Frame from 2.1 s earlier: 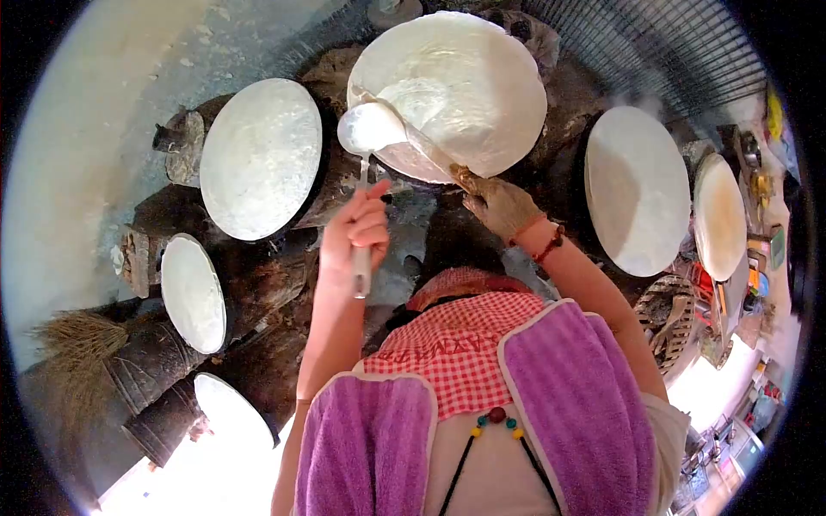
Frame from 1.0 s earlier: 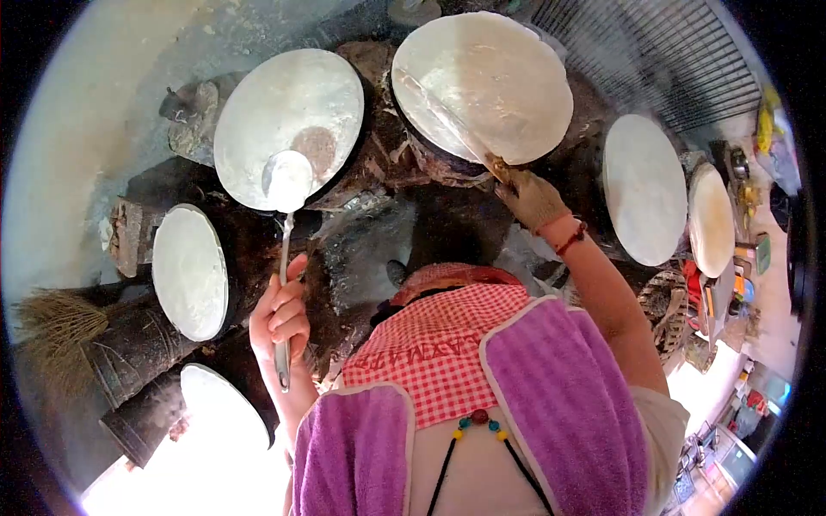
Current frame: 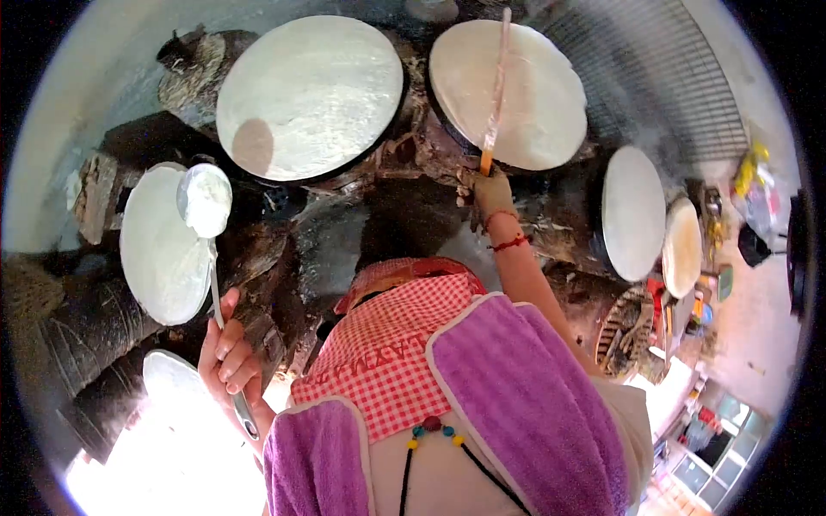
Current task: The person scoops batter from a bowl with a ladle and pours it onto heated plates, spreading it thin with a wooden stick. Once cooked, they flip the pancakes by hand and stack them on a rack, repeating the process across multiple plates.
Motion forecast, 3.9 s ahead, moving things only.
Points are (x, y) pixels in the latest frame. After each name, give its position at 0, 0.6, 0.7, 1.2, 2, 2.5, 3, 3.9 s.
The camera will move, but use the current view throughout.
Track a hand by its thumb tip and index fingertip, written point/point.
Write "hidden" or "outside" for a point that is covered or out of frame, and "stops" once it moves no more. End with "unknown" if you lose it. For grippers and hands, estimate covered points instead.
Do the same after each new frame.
metal ladle: (213, 264) (224, 404) (234, 429) (253, 508) outside (304, 513) (224, 385) (320, 104)
flat wooden spreading stick: (497, 97) (385, 6) (387, 22) (172, 211) (207, 405) (211, 477) (539, 140) (610, 85)
left hand: (207, 324)/(231, 293) (256, 458)/(249, 420) (263, 471)/(255, 437) outside/(267, 511) outside outside/(319, 512) (238, 431)/(246, 402) (281, 154)/(326, 129)
right hand: (466, 167)/(470, 166) (394, 48)/(414, 51) (403, 70)/(420, 76) (232, 247)/(232, 241) (257, 410)/(253, 407) (251, 461)/(253, 457) (498, 226)/(497, 219) (574, 119)/(585, 124)

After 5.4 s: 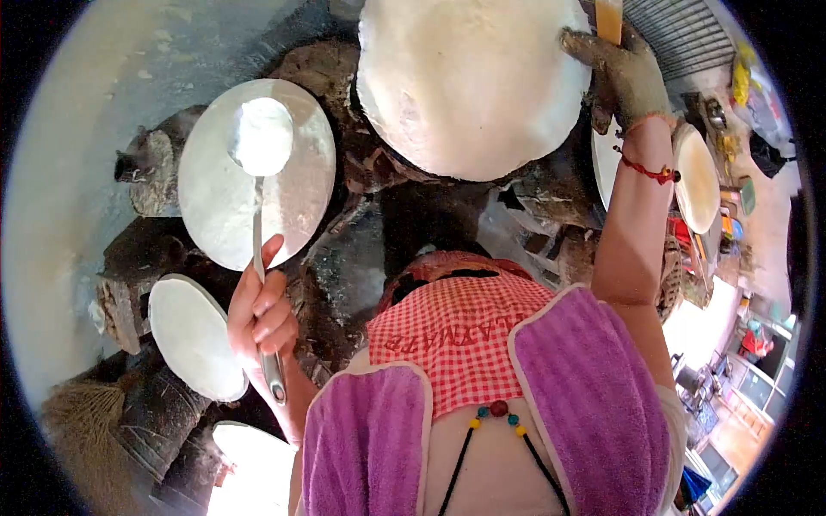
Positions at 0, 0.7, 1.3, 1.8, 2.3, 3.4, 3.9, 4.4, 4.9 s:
metal ladle: (258, 213) (456, 184) (647, 178) (563, 292) (421, 514) (422, 511) outside outside (419, 482)
flat wooden spreading stick: (609, 15) (776, 220) (684, 152) (649, 88) (410, 469) (412, 486) outside (414, 494) (360, 422)
thin round pancake: (472, 75) (710, 204) (704, 184) stops
left hand: (248, 272)/(274, 240) (434, 241)/(459, 215) (651, 212)/(650, 204) (547, 357)/(578, 312) (435, 512)/(424, 504) (426, 507)/(427, 502) outside outside/(459, 515) (433, 483)/(437, 477)
right hand: (572, 34)/(581, 15) (764, 215)/(762, 208) (695, 200)/(696, 188) (673, 205)/(671, 185) (442, 461)/(423, 455) (431, 469)/(421, 471) outside (432, 488)/(418, 480) (441, 423)/(423, 410)

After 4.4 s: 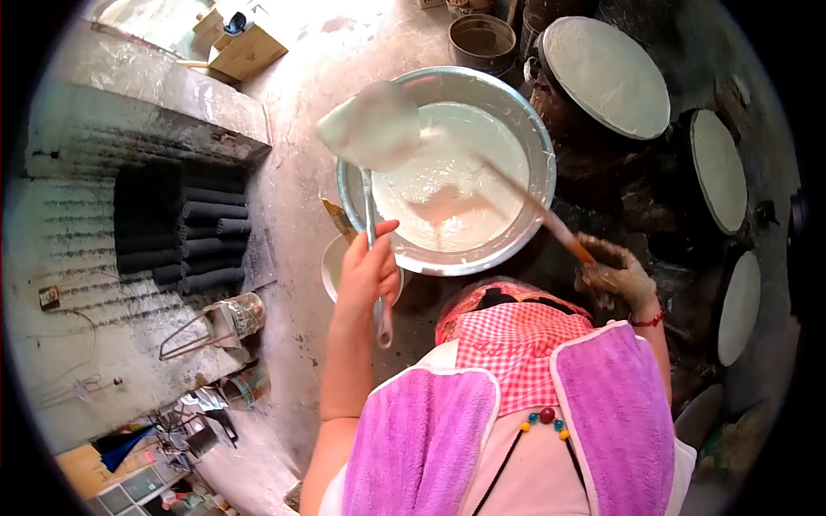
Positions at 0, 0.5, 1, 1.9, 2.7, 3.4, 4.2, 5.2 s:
metal ladle: (368, 196) (525, 218) (717, 434) (727, 416) (769, 324) (768, 352) (774, 357) (731, 385)
flat wooden spreading stick: (532, 204) (673, 258) (651, 477) (678, 457) (691, 453) (699, 438) (707, 427) (689, 446)
left hand: (386, 236)/(395, 226) (516, 239)/(516, 249) (708, 433)/(709, 426) (722, 418)/(717, 418) (759, 330)/(757, 329) (755, 361)/(755, 358) (760, 367)/(761, 364) (724, 380)/(732, 377)
right hand: (589, 274)/(580, 246) (638, 333)/(648, 321) (624, 478)/(623, 475) (666, 447)/(661, 451) (682, 450)/(679, 448) (677, 442)/(676, 442) (679, 448)/(682, 443) (663, 464)/(664, 463)

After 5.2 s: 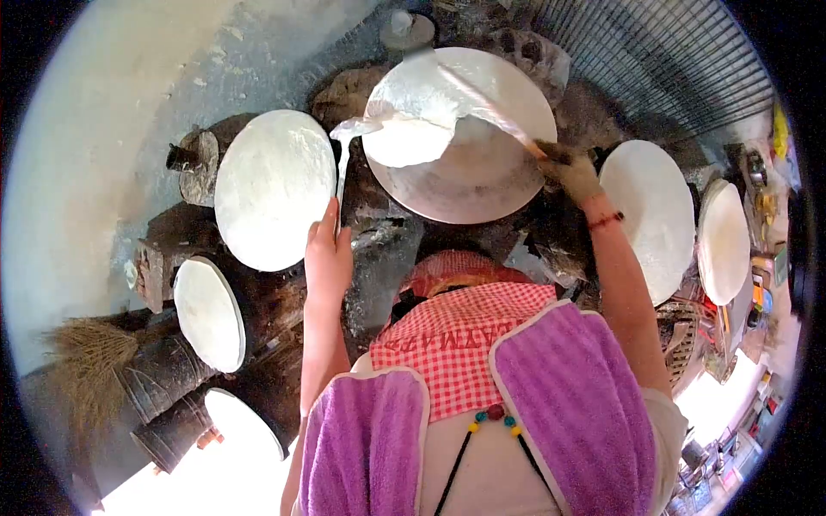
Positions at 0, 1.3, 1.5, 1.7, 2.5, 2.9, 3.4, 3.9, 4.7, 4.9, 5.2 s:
metal ladle: (342, 178) (226, 294) (216, 294) (217, 290) (282, 310) (333, 205) (397, 215) (401, 218) (284, 458) (308, 488) (290, 511)
flat wooden spreading stick: (490, 108) (457, 201) (501, 183) (477, 204) (580, 152) (559, 152) (528, 181) (559, 166) (323, 302) (260, 308) (218, 249)
left hand: (346, 233)/(332, 201) (244, 318)/(250, 302) (236, 316)/(241, 299) (237, 313)/(242, 294) (319, 338)/(316, 313) (352, 258)/(357, 233) (402, 226)/(408, 235) (385, 256)/(424, 237) (295, 471)/(293, 457) (321, 498)/(316, 485) outside/(297, 508)
right hand: (540, 165)/(539, 147) (465, 275)/(465, 273) (511, 244)/(514, 255) (486, 256)/(503, 257) (567, 235)/(575, 212) (542, 222)/(548, 206) (511, 256)/(519, 239) (556, 244)/(557, 227) (377, 349)/(374, 342) (322, 343)/(320, 340) (280, 300)/(278, 292)

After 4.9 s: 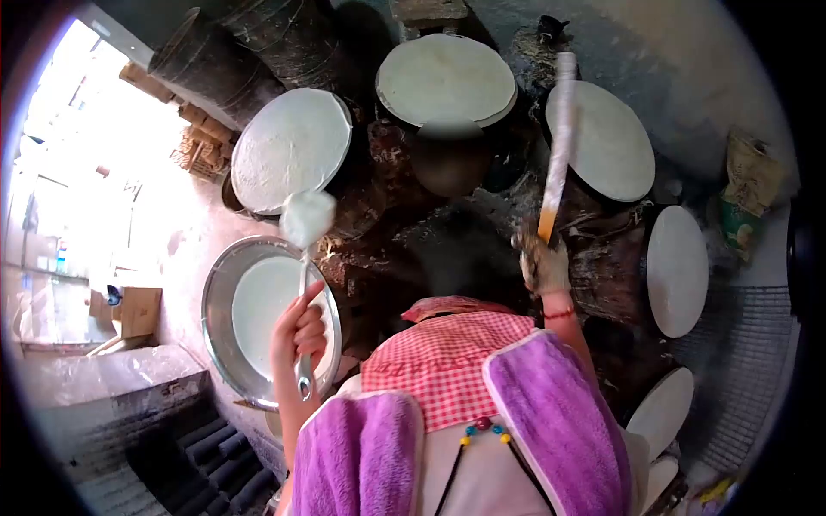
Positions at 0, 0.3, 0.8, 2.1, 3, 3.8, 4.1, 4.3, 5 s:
metal ladle: (305, 271) (221, 258) (280, 193) (510, 289) (684, 415) (588, 256) (472, 60) (474, 54) (403, 62)
flat wooden spreading stick: (559, 148) (563, 91) (530, 29) (735, 429) (669, 462) (637, 284) (559, 159) (527, 94) (487, 64)
thin round pancake: (445, 81) (445, 81) (445, 80) (640, 431) (647, 499) (652, 484) stops
left hand: (297, 299)/(319, 283) (218, 296)/(235, 267) (260, 221)/(290, 204) (473, 299)/(503, 310) (687, 418)/(676, 422) (565, 254)/(595, 264) (462, 72)/(474, 68) (471, 61)/(476, 65) (408, 75)/(407, 74)
right hand: (545, 221)/(525, 215) (524, 159)/(522, 154) (509, 69)/(516, 77) (681, 462)/(687, 454) (629, 501)/(636, 499) (611, 364)/(626, 341) (563, 242)/(564, 223) (541, 174)/(541, 163) (492, 109)/(497, 105)

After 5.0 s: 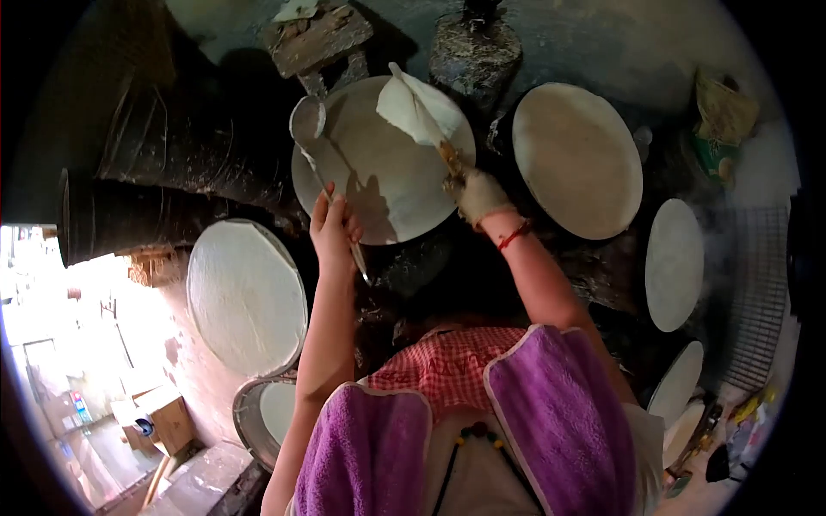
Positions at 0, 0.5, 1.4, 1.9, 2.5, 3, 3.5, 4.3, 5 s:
metal ladle: (318, 174) (206, 370) (233, 406) (240, 443) (220, 419) (226, 302) (313, 261) (264, 315) (257, 420)
flat wooden spreading stick: (426, 116) (428, 139) (395, 142) (373, 154) (394, 97) (394, 138) (370, 187) (341, 216) (457, 171)
left hand: (333, 199)/(329, 186) (236, 381)/(226, 364) (271, 404)/(258, 387) (276, 433)/(260, 419) (261, 415)/(249, 402) (275, 334)/(262, 321) (343, 306)/(316, 285) (322, 387)/(315, 358) (291, 434)/(286, 414)
right hand: (450, 186)/(453, 170) (453, 177)/(459, 158) (430, 196)/(425, 185) (434, 199)/(425, 191) (462, 126)/(450, 115) (448, 144)/(435, 131) (454, 191)/(442, 181) (381, 280)/(383, 277) (493, 222)/(498, 230)

